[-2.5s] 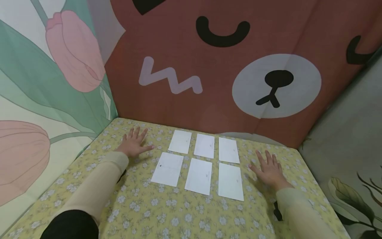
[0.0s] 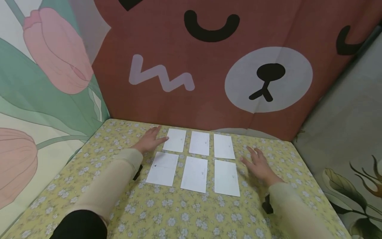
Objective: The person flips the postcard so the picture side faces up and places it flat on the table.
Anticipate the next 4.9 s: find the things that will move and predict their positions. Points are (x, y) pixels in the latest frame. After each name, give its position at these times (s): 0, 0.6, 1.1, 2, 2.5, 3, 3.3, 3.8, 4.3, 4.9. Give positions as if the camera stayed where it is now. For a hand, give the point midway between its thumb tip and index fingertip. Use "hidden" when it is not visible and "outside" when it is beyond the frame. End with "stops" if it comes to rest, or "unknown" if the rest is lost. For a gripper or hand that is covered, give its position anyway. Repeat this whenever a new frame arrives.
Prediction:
left hand: (165, 132) (177, 131) (185, 130) (199, 133) (207, 135) (214, 136) (216, 137) (219, 139) (220, 141) (218, 144)
right hand: (246, 153) (242, 153) (241, 153) (240, 153) (239, 154) (237, 154) (236, 155) (236, 158) stops

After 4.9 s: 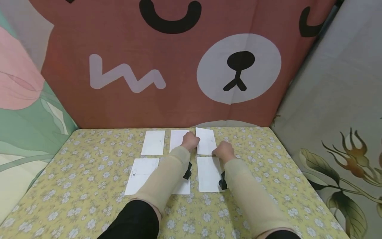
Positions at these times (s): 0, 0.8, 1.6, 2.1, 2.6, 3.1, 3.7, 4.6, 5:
left hand: (198, 141) (198, 139) (202, 131) (204, 130) (199, 129) (198, 130) (193, 130) (194, 128) (197, 130)
right hand: (217, 155) (218, 154) (217, 147) (212, 149) (211, 149) (213, 145) (223, 142) (221, 150) (220, 152)

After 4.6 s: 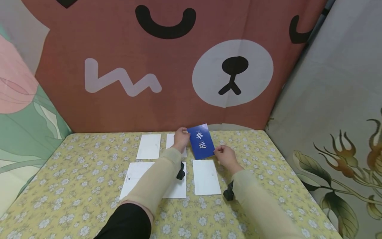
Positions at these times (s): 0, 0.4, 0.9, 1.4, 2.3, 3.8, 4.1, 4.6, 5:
left hand: (190, 131) (192, 133) (196, 140) (198, 143) (195, 139) (171, 137) stops
right hand: (217, 153) (216, 155) (216, 156) (215, 155) (215, 156) (190, 155) stops

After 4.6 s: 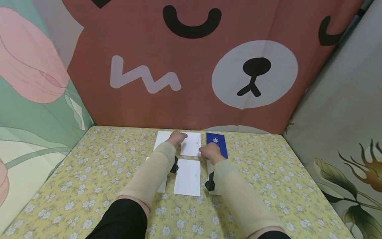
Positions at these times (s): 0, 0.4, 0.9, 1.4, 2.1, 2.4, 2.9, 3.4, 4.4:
green postcard with white back: (191, 144) (192, 144) (192, 138) (190, 137) (188, 135) (192, 134) (196, 134) (194, 138) (192, 140)
right hand: (202, 153) (203, 154) (203, 154) (201, 151) (200, 151) (202, 149) (203, 145) (212, 142) (203, 148)

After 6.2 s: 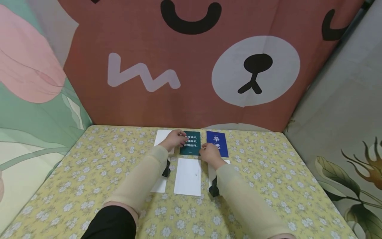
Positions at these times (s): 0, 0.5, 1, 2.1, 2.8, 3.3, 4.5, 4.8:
red postcard with white back: (164, 141) (164, 141) (164, 141) (165, 142) (163, 142) (165, 136) (164, 130) (168, 132)
left hand: (189, 138) (170, 133) (156, 137) (156, 142) (154, 145) (159, 130) stops
right hand: (203, 149) (195, 149) (177, 150) (175, 153) (174, 149) (175, 148) (170, 146) (169, 145)

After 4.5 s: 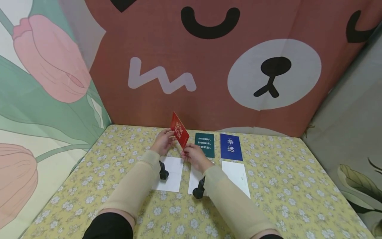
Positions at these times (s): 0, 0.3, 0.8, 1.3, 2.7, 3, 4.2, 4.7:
red postcard with white back: (179, 131) (182, 133) (180, 136) (179, 139) (180, 142) stops
left hand: (174, 130) (174, 130) (171, 132) (171, 133) (173, 140) (173, 141) (155, 167) (155, 178)
right hand: (185, 147) (183, 146) (193, 143) (191, 148) (188, 152) (188, 152) (187, 163) (185, 165)

